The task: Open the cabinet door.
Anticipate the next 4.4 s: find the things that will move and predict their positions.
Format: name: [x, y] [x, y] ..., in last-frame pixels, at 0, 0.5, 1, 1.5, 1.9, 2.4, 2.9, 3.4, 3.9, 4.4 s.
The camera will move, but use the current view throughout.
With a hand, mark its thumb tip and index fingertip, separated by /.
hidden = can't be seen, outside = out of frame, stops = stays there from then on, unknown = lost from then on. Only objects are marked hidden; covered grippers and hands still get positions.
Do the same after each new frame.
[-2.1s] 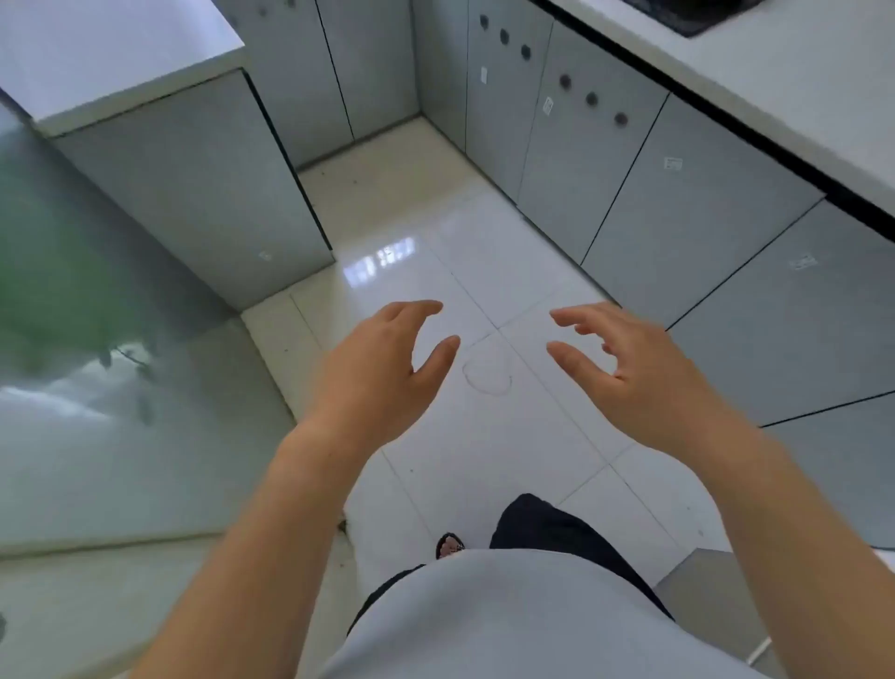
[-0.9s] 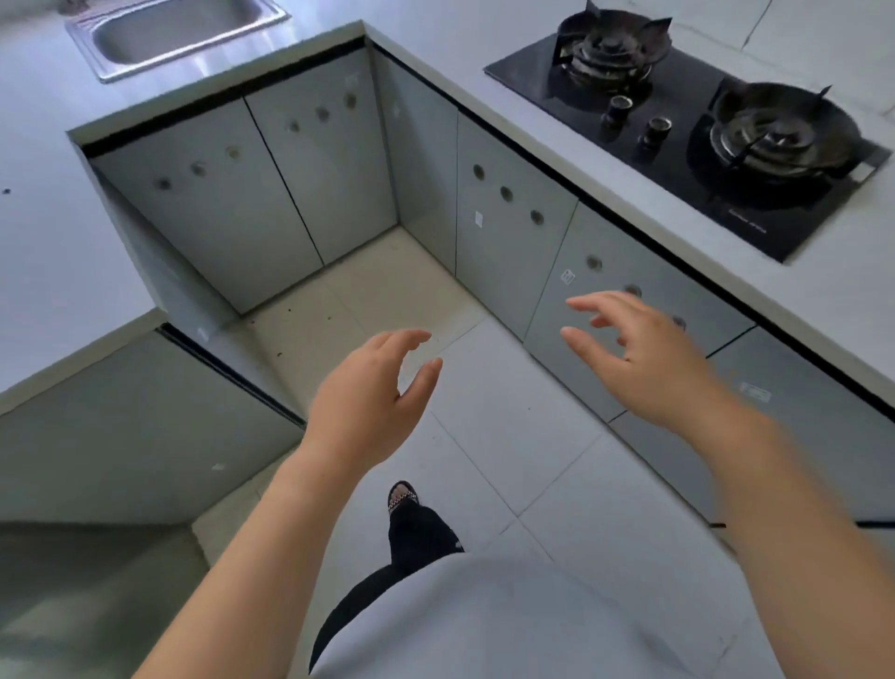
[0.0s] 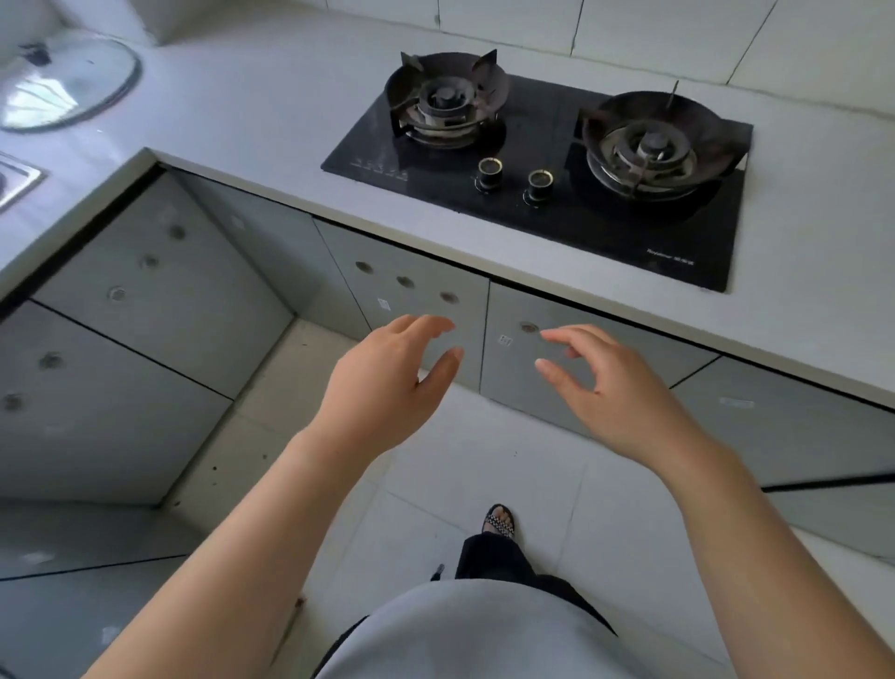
grey right-hinged cabinet door: [562, 354] [562, 354] [562, 354] [562, 354] [562, 354] [562, 354] [557, 371] [557, 376] [551, 386] [550, 383]
left hand: [457, 344]/[454, 318] [431, 278]/[436, 263] [421, 270]/[435, 260] [453, 307]/[462, 292] [466, 314]/[472, 298] [462, 303]/[468, 277] [462, 302]/[465, 269] [461, 310]/[464, 274] [462, 321]/[465, 289] [483, 334]/[494, 332]
right hand: [540, 358]/[536, 329] [487, 287]/[493, 271] [462, 289]/[480, 276] [476, 326]/[490, 311] [486, 342]/[499, 325] [505, 325]/[520, 308] [518, 308]/[537, 291] [523, 310]/[535, 292] [516, 332]/[529, 317] [510, 333]/[528, 318]

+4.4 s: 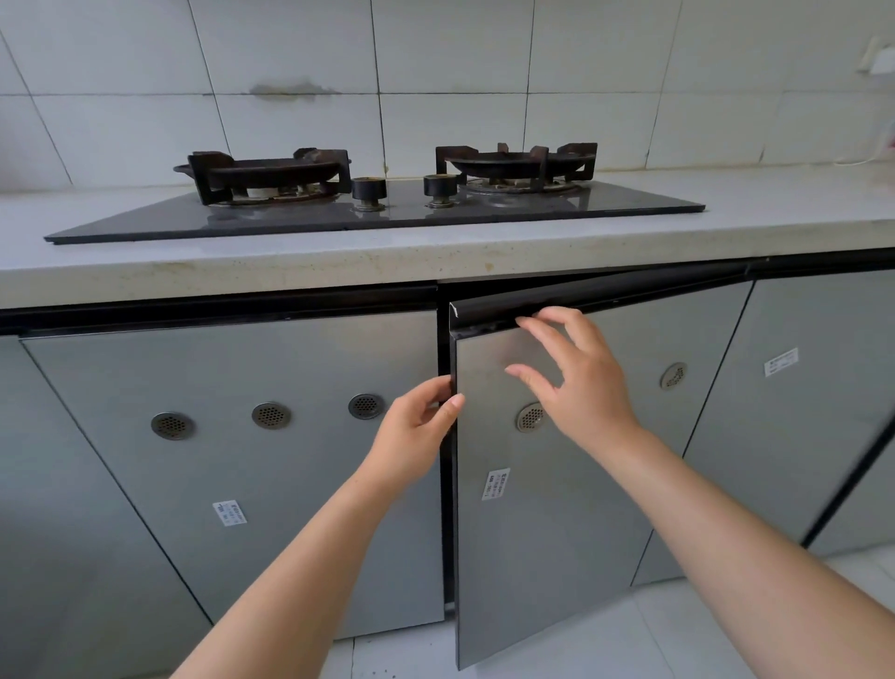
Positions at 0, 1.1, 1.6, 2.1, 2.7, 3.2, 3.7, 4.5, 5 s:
grey right-hinged cabinet door: [576, 469] [580, 484] [651, 558] [825, 620] outside outside outside [782, 501] [782, 501]
left hand: [461, 397]/[478, 382] [520, 464]/[526, 443] [653, 557]/[644, 525] outside/[873, 636] outside outside outside [787, 522]/[793, 466] [449, 423]/[457, 381]
right hand: [509, 361]/[523, 321] [548, 345]/[565, 327] [699, 420]/[678, 381] outside outside outside outside outside [542, 390]/[558, 359]

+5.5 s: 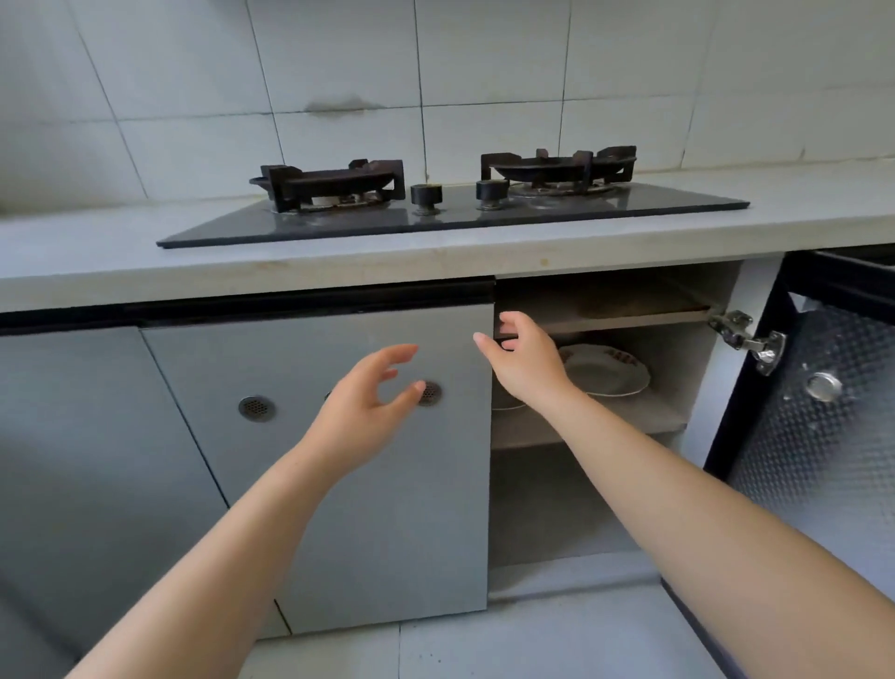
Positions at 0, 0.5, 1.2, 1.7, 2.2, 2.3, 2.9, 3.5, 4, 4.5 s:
grey left-hinged cabinet door: [350, 469] [385, 475] [402, 501] [389, 525] [333, 570] [322, 579] [248, 628] [184, 622] [174, 614] [115, 559]
left hand: [420, 381]/[418, 346] [396, 327]/[402, 292] [385, 321]/[390, 315] [372, 337]/[390, 334] [290, 395]/[310, 363] [277, 415]/[284, 369] [54, 539]/[113, 472] outside outside outside
right hand: [476, 332]/[496, 311] [483, 343]/[489, 335] [491, 402]/[487, 383] [496, 442]/[478, 416] [404, 563]/[402, 528] [385, 588]/[378, 554] outside outside outside outside

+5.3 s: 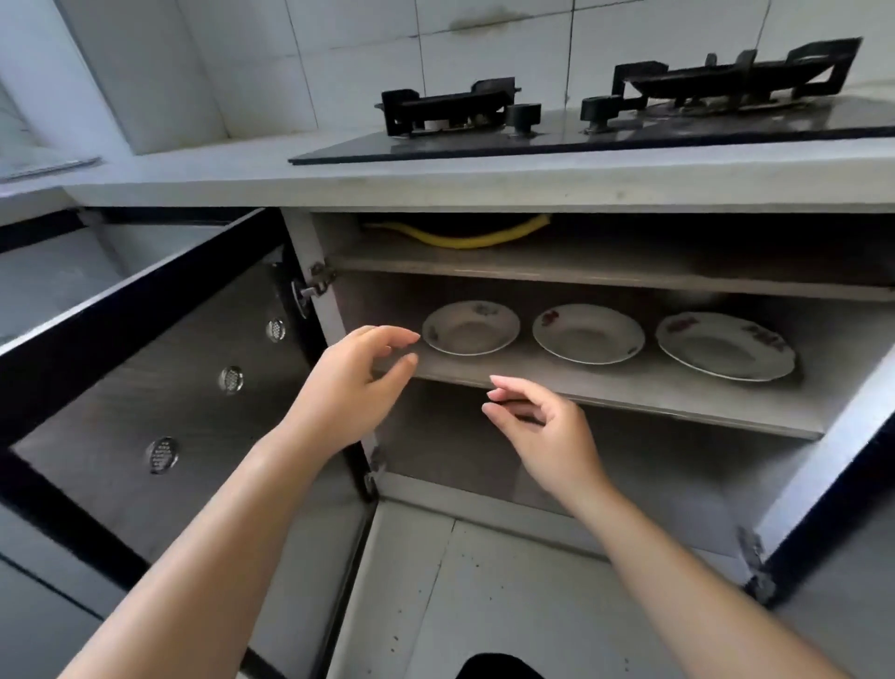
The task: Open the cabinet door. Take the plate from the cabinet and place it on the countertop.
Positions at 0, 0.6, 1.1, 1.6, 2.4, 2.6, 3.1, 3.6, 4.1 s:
white plate with pink and blue flowers: [471, 328] [471, 328] [471, 328] [465, 326] [468, 345] [468, 346] [471, 349] [470, 359] [469, 364]
left hand: [411, 353]/[420, 332] [450, 364]/[451, 348] [452, 359]/[454, 342] [451, 358]/[454, 352] [456, 378]/[459, 367] [455, 379]/[458, 370] [435, 356]/[435, 337] [432, 372]/[428, 348] [427, 373]/[430, 355]
right hand: [486, 409]/[487, 380] [495, 388]/[496, 368] [481, 358]/[487, 342] [479, 357]/[483, 352] [484, 380]/[485, 373] [484, 381]/[485, 373] [500, 348]/[520, 335] [506, 365]/[518, 345] [506, 368]/[511, 351]

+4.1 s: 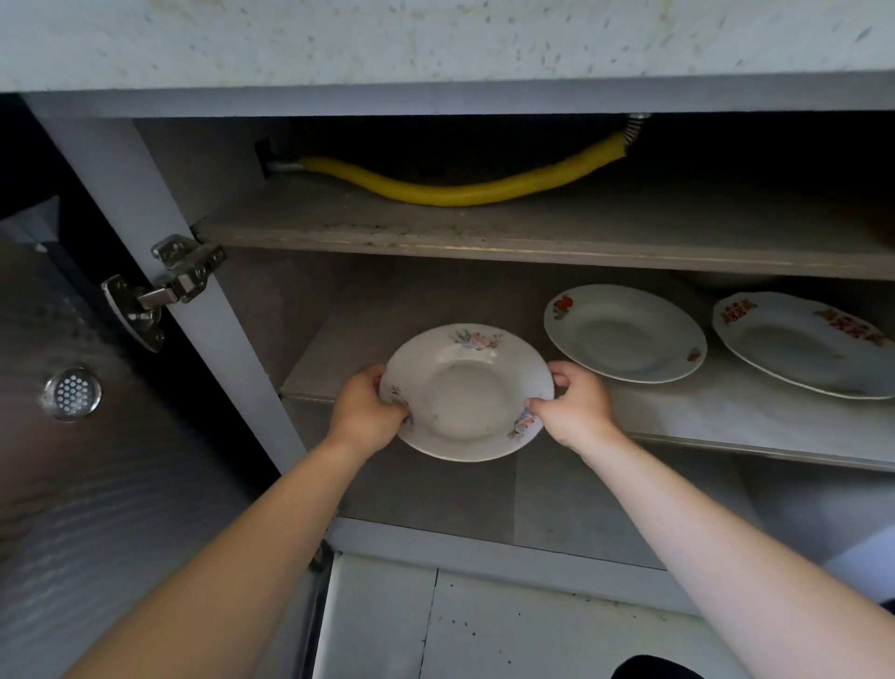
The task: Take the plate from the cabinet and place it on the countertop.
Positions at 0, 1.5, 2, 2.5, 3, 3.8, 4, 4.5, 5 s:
white plate with pink and blue flowers: [467, 391] [348, 580] hidden hidden hidden hidden hidden hidden hidden
left hand: [405, 412]/[408, 384] outside/[170, 543] unknown
right hand: [532, 401]/[534, 372] [598, 605]/[566, 468] unknown

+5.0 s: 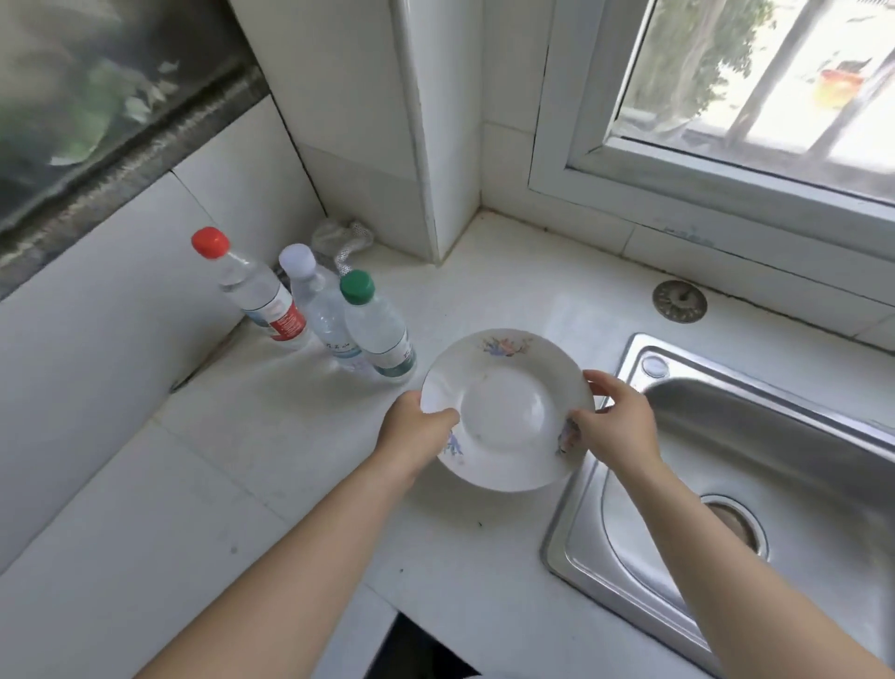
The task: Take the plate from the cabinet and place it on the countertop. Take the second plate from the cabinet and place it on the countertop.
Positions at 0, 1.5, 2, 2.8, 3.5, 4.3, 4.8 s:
white plate with pink and blue flowers: [506, 409] [512, 263] [505, 255] hidden hidden hidden hidden
left hand: [453, 419]/[454, 418] [478, 288]/[468, 279] [487, 313]/[474, 267] outside unknown
right hand: [580, 413]/[571, 378] [557, 271]/[564, 258] [538, 298]/[553, 279] outside unknown

